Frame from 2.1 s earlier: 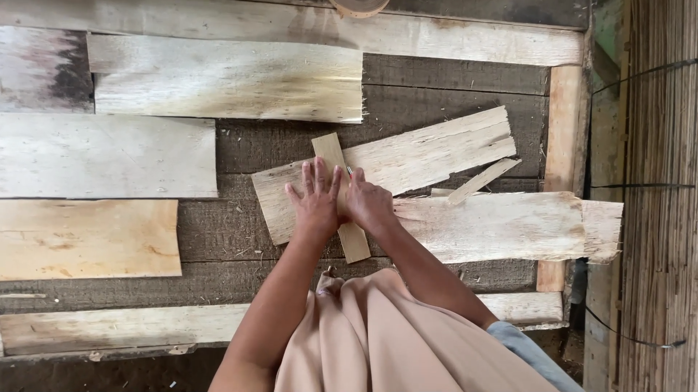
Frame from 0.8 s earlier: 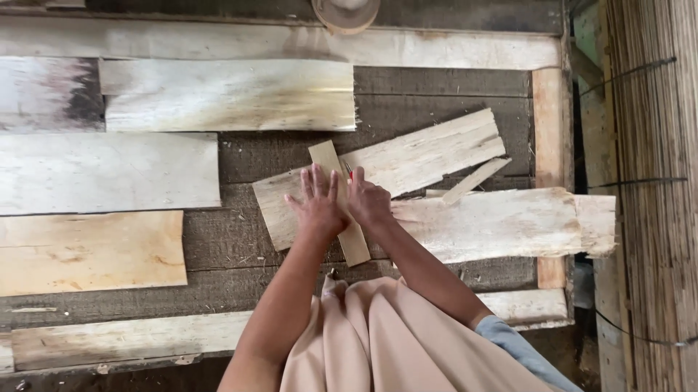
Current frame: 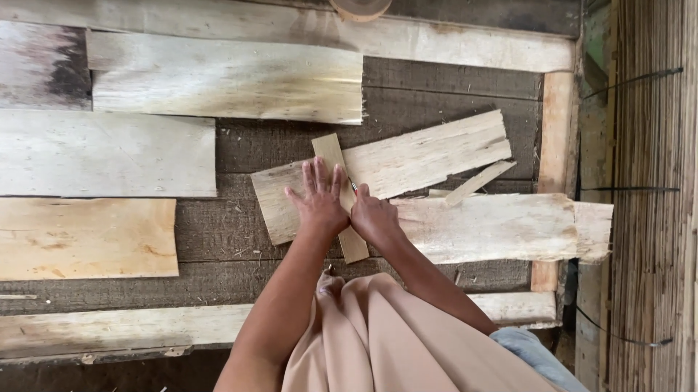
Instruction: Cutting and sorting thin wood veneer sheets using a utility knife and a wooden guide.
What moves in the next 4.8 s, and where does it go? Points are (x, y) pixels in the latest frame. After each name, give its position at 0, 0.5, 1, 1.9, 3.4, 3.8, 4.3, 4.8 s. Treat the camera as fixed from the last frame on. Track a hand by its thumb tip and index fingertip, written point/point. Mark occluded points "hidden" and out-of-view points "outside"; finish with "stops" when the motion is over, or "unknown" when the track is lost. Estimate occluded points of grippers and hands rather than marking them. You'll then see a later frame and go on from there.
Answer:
red utility knife: (356, 189) (366, 234) (351, 171) (367, 233) (352, 184) (363, 225) (358, 179) (349, 169)
left hand: (336, 215)/(335, 168) (348, 219)/(334, 168) (347, 220)/(337, 170) (351, 225)/(337, 172) (344, 214)/(335, 172) (346, 221)/(334, 170) (340, 219)/(334, 170) (339, 218)/(335, 171)
right hand: (361, 205)/(363, 201) (369, 251)/(377, 239) (350, 179)/(358, 175) (372, 253)/(377, 239) (349, 203)/(359, 198) (369, 246)/(370, 240) (356, 192)/(364, 188) (346, 177)/(352, 174)

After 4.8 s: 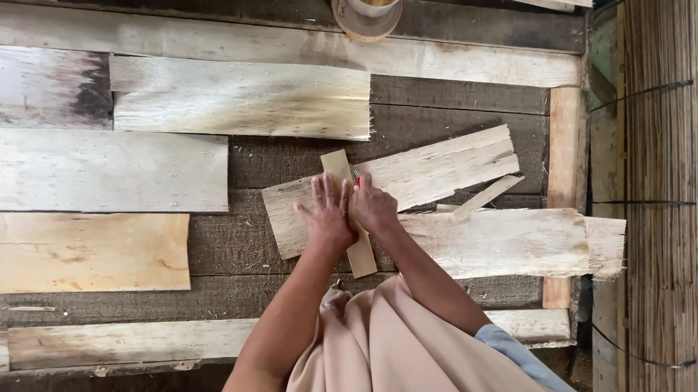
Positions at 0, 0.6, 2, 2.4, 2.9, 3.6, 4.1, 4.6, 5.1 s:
wooden guide strip: (351, 216) (354, 209) (354, 218) (355, 220) (355, 220) (361, 207) (356, 213) (355, 213) (351, 195)
red utility knife: (358, 181) (361, 195) (375, 289) (375, 289) (375, 289) (378, 269) (373, 190) (364, 178) (356, 288)
long cracked veneer sheet: (425, 171) (426, 172) (426, 174) (451, 172) (493, 186) (499, 196) stops
small square veneer piece: hidden hidden hidden hidden (292, 217) (304, 207) (298, 211) (297, 210) (310, 206)
left hand: (349, 230)/(345, 183) (352, 233)/(344, 183) (349, 226)/(353, 187) (348, 228)/(349, 184) (349, 227)/(346, 182) (354, 225)/(348, 182) (353, 234)/(346, 187) (353, 234)/(346, 186) (319, 201)/(313, 164)
right hand: (356, 189)/(362, 186) (361, 209)/(366, 204) (439, 187)/(454, 188) (456, 184)/(477, 192) (486, 202)/(505, 213) (383, 278)/(384, 259) (366, 205)/(379, 186) (371, 203)/(364, 169) (341, 272)/(350, 238)

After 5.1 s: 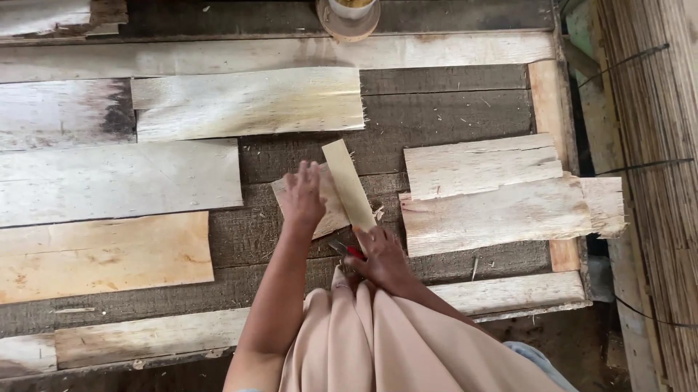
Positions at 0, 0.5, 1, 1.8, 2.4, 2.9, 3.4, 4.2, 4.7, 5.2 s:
wooden guide strip: (349, 186) (423, 182) (447, 173) stops
small square veneer piece: (314, 204) (338, 209) (323, 215) (259, 235) (255, 230) (253, 230) (255, 232) (287, 227) (286, 225) (283, 222)
left hand: (322, 198)/(313, 165) (315, 184)/(314, 181) (294, 209)/(294, 192) (242, 232)/(230, 212) (245, 236)/(237, 213) (245, 236)/(240, 215) (244, 237)/(247, 214) (336, 255)/(324, 213) (339, 251)/(323, 210) (338, 249)/(321, 208)
right hand: (348, 262)/(354, 230) (404, 219)/(424, 192) (366, 217)/(371, 206) (325, 231)/(334, 217) (319, 233)/(329, 215) (317, 236)/(328, 208) (325, 237)/(331, 215) (393, 235)/(396, 231) (343, 265)/(350, 263) (343, 262)/(346, 260)

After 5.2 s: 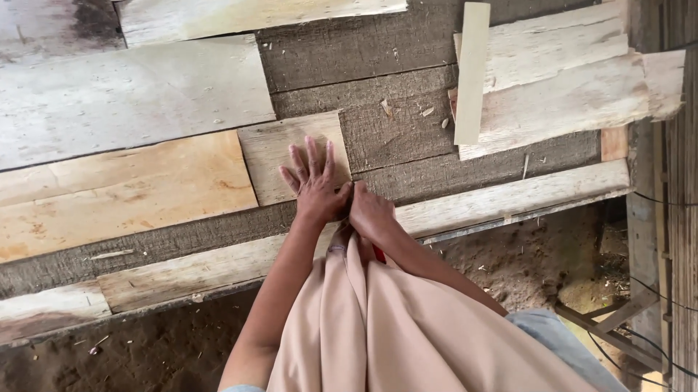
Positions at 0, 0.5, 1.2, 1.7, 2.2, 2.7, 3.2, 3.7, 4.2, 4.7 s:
wooden guide strip: (472, 74) (472, 74) (472, 74) (473, 100) (577, 76) (602, 62) outside (505, 117) stops
red utility knife: (378, 253) (378, 253) (461, 207) (510, 180) (602, 156) (596, 141) (658, 137) (532, 164) (546, 154) (546, 154)
long cracked veneer sheet: (548, 46) (548, 46) (548, 46) (548, 46) (532, 82) outside stops
small square veneer piece: (294, 157) (295, 157) (313, 159) (328, 176) stops
narrow veneer offcut: hidden hidden hidden hidden hidden (635, 77) (635, 77) (635, 77) (595, 86) outside
pale veneer sheet with reddish end: (553, 107) (553, 107) (553, 107) (553, 107) (553, 107) (543, 148) (559, 132) (464, 63) (472, 47) (472, 47)
left hand: (351, 186)/(329, 142) (349, 186)/(330, 141) (351, 189)/(338, 141) (453, 150)/(452, 127) (463, 94)/(456, 90) (467, 140)/(470, 125) (500, 110)/(480, 117) (392, 111)/(387, 120) (444, 107)/(445, 88) (528, 46)/outside
right hand: (357, 200)/(359, 197) (360, 208)/(361, 204) (410, 173)/(415, 171) (470, 153)/(473, 153) (559, 129)/(562, 126) (566, 117)/(568, 116) (626, 107)/(636, 106) (494, 152)/(489, 148) (522, 94)/(538, 94) (558, 36)/(560, 42)

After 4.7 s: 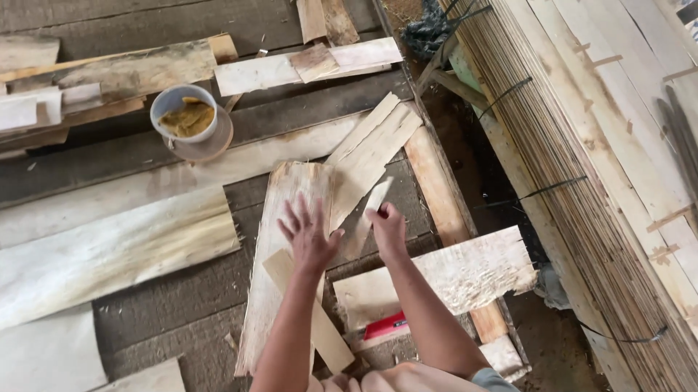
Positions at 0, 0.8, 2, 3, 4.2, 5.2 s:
wooden guide strip: (316, 318) (316, 318) (316, 318) (316, 318) (275, 285) (319, 358)
red utility knife: (384, 326) (384, 326) (384, 326) (384, 326) (375, 347) (382, 334)
long cracked veneer sheet: (369, 152) (382, 144) (495, 250) (487, 172) hidden hidden
narrow veneer offcut: (369, 216) (381, 152) hidden hidden hidden hidden
pale veneer sheet with reddish end: (281, 256) (281, 256) (281, 256) (281, 256) (281, 256) (308, 224)
rough ragged veneer sheet: (442, 280) (442, 280) (355, 291) (333, 225) (333, 225) (239, 252)
left hand: (340, 232)/(318, 198) (348, 170)/(341, 176) (364, 268)/(361, 256) (457, 252)/(451, 241) (305, 276)/(293, 264) (222, 318)/(209, 302)
right hand: (367, 213)/(372, 216) (385, 171)/(389, 175) (457, 271)/(545, 255) (477, 221)/(488, 199) (363, 339)/(362, 328) (297, 322)/(313, 310)

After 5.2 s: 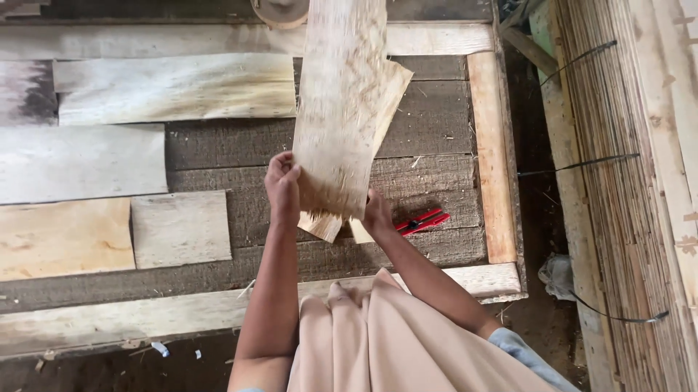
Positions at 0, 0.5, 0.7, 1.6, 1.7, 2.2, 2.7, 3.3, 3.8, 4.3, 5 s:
wooden guide strip: (361, 231) (360, 229) (388, 167) (416, 114) (416, 114) (416, 114) (419, 121) (487, 81) (459, 129) (415, 169) (374, 172)
red utility knife: (420, 223) (420, 223) (420, 223) (415, 210) (438, 226) (450, 180) (412, 149) (469, 115) (454, 157) (420, 189) (388, 221)
pale veneer sheet with reddish end: (380, 122) (384, 115) (407, 121) (400, 100) (400, 100) (400, 100) (402, 107) (392, 66) stops
rough ragged veneer sheet: (340, 103) (341, 126) (335, 112) (372, 187) (371, 193) (349, 212) (349, 212) (349, 212) (338, 207) (345, 180) (346, 180)
left hand: (298, 168)/(290, 153) (297, 188)/(293, 172) (287, 182)/(284, 168) (291, 180)/(280, 202) (289, 184)/(277, 206) (332, 168)/(319, 150) (342, 164)/(331, 156) (341, 113)/(315, 80) (373, 185)/(370, 176) (363, 194)/(350, 163) (370, 201)/(353, 164)
right hand: (345, 205)/(358, 203) (360, 186)/(356, 183) (387, 171)/(391, 167) (405, 223)/(407, 222) (422, 210)/(424, 217) (437, 196)/(440, 193) (394, 164)/(414, 159) (440, 126)/(470, 117) (430, 167)/(455, 153) (399, 200)/(417, 182) (373, 235)/(391, 209)

